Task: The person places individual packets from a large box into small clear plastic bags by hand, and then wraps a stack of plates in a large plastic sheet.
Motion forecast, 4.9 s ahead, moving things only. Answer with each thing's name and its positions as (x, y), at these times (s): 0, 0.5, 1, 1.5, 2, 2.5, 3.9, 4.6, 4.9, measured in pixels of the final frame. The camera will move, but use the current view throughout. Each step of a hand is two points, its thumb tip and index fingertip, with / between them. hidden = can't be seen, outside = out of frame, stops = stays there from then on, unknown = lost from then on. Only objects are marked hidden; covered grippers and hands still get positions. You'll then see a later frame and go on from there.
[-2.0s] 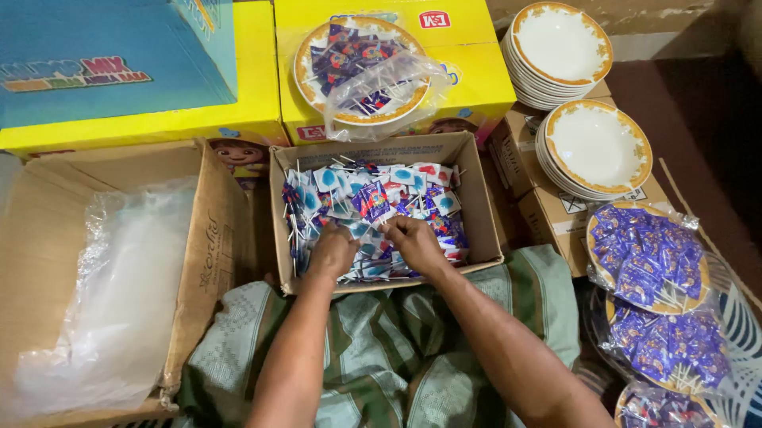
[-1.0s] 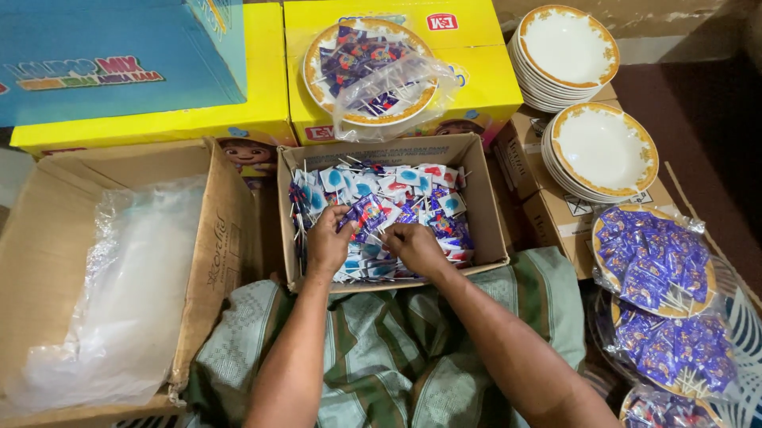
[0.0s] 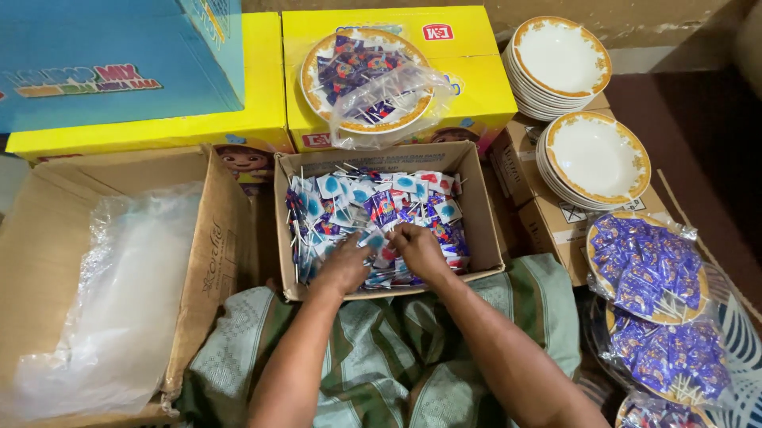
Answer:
bunch of purple-wrapped lollipops: (385, 210) (383, 205) (377, 211) (366, 217) (366, 221) (380, 208) (371, 219) (365, 228) (362, 234)
left hand: (370, 272)/(376, 258) (366, 247)/(354, 245) (349, 236)/(338, 236) (350, 227)/(344, 215) (343, 217)/(343, 219) (336, 252)/(337, 251) (349, 234)/(346, 221) (352, 231)/(348, 218) (352, 229)/(347, 213)

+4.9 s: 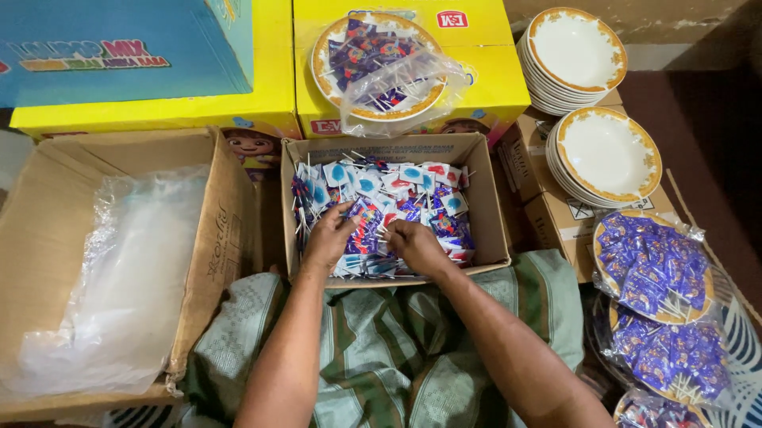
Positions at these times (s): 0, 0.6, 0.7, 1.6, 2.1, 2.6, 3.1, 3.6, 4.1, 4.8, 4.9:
bunch of purple-wrapped lollipops: (368, 225) (367, 233) (369, 235) (384, 60) (370, 62) (366, 55) (366, 55) hidden hidden hidden hidden
left hand: (359, 220)/(354, 203) (357, 222)/(356, 210) (359, 218)/(358, 208) (370, 220)/(364, 221) (374, 223)/(366, 222) (373, 225)/(365, 225) (359, 227)/(355, 212) (370, 243)/(349, 237) (367, 247)/(355, 230) (349, 224)/(354, 221) (345, 224)/(353, 220)
right hand: (385, 236)/(381, 241) (386, 248)/(383, 252) (388, 247)/(385, 254) (379, 81)/(377, 95) (377, 81)/(374, 75) (387, 109)/(373, 92) (395, 220)/(389, 212) (393, 237)/(400, 232) (390, 243)/(387, 232) (387, 261)/(381, 246) (387, 259)/(382, 251)

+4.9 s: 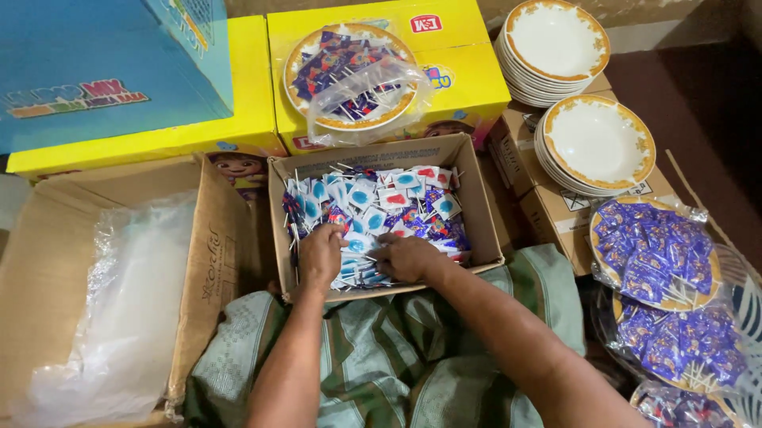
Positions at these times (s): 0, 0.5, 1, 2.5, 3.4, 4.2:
bunch of purple-wrapped lollipops: (337, 219) (335, 217) (356, 209) (356, 219) (365, 210) (365, 208)
left hand: (336, 234)/(344, 229) (334, 232)/(330, 218) (339, 227)/(331, 208) (350, 229)/(344, 223) (346, 230)/(324, 201) (341, 219)/(344, 228)
right hand: (378, 266)/(373, 258) (385, 235)/(376, 225) (374, 227)/(376, 215) (369, 244)/(367, 245) (376, 235)/(375, 239) (376, 230)/(376, 233)

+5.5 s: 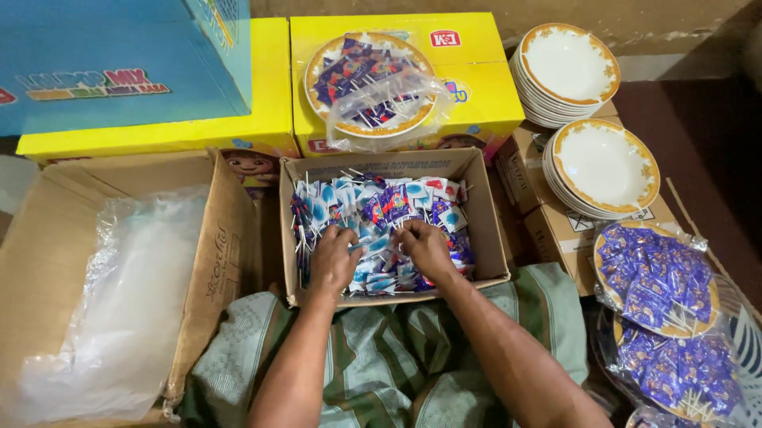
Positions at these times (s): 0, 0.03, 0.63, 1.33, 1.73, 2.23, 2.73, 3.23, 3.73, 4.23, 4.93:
bunch of purple-wrapped lollipops: (388, 208) (388, 208) (388, 209) (372, 217) (371, 225) (368, 230) (397, 115) (367, 77) (362, 74) (362, 74) hidden
left hand: (364, 252)/(357, 245) (364, 250)/(356, 244) (350, 238)/(342, 241) (355, 235)/(341, 229) (361, 240)/(350, 233) (355, 230)/(355, 232) (354, 229)/(356, 233) (369, 240)/(364, 246) (375, 242)/(367, 249) (365, 242)/(360, 252) (365, 255)/(362, 242)
right hand: (396, 232)/(393, 236) (397, 232)/(393, 235) (396, 235)/(393, 239) (386, 240)/(384, 242) (385, 240)/(382, 245) (386, 244)/(383, 248) (414, 137)/(414, 143) (405, 75)/(399, 76) (410, 114)/(417, 103) (409, 141)/(392, 115) (376, 247)/(369, 217)

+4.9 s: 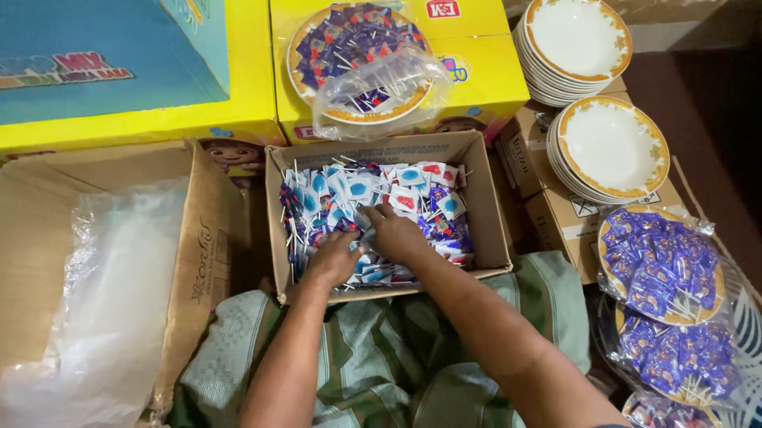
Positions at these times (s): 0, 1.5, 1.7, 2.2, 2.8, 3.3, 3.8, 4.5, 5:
bunch of purple-wrapped lollipops: hidden (371, 244) (366, 246) (363, 233) (361, 226) (385, 199) (383, 201) (375, 211) (359, 228)
left hand: (360, 249)/(357, 234) (360, 241)/(360, 234) (367, 250)/(360, 229) (355, 238)/(349, 233) (354, 234)/(343, 227) (356, 240)/(356, 241) (360, 246)/(355, 253) (357, 235)/(355, 226) (345, 225)/(338, 221)
right hand: (372, 241)/(363, 209) (388, 251)/(368, 240) (395, 250)/(366, 244) (371, 242)/(380, 251) (368, 258)/(371, 259) (388, 226)/(385, 230) (388, 227)/(386, 225) (383, 234)/(380, 234) (378, 251)/(375, 255)

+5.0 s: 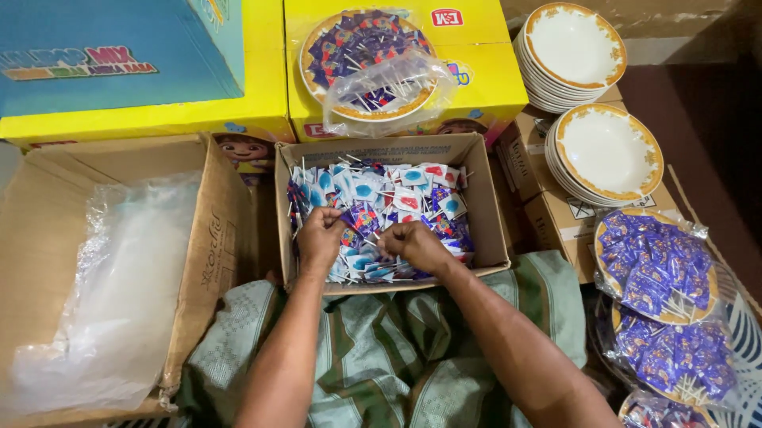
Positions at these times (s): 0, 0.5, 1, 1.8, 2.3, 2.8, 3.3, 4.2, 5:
bunch of purple-wrapped lollipops: (362, 222) (360, 229) (366, 230) (399, 187) (386, 196) (384, 199) (376, 206) (372, 221) (371, 231)
left hand: (348, 220)/(341, 216) (350, 222)/(349, 210) (353, 219)/(351, 216) (352, 240)/(343, 235) (348, 218)/(340, 208) (361, 232)/(360, 213) (356, 233)/(354, 215) (356, 220)/(351, 213) (364, 221)/(361, 219)
right hand: (380, 244)/(377, 248) (380, 248)/(376, 248) (379, 250)/(376, 252) (400, 213)/(397, 220) (391, 223)/(389, 227) (390, 222)/(390, 221) (389, 226)/(388, 229) (383, 238)/(381, 244) (381, 251)/(379, 260)

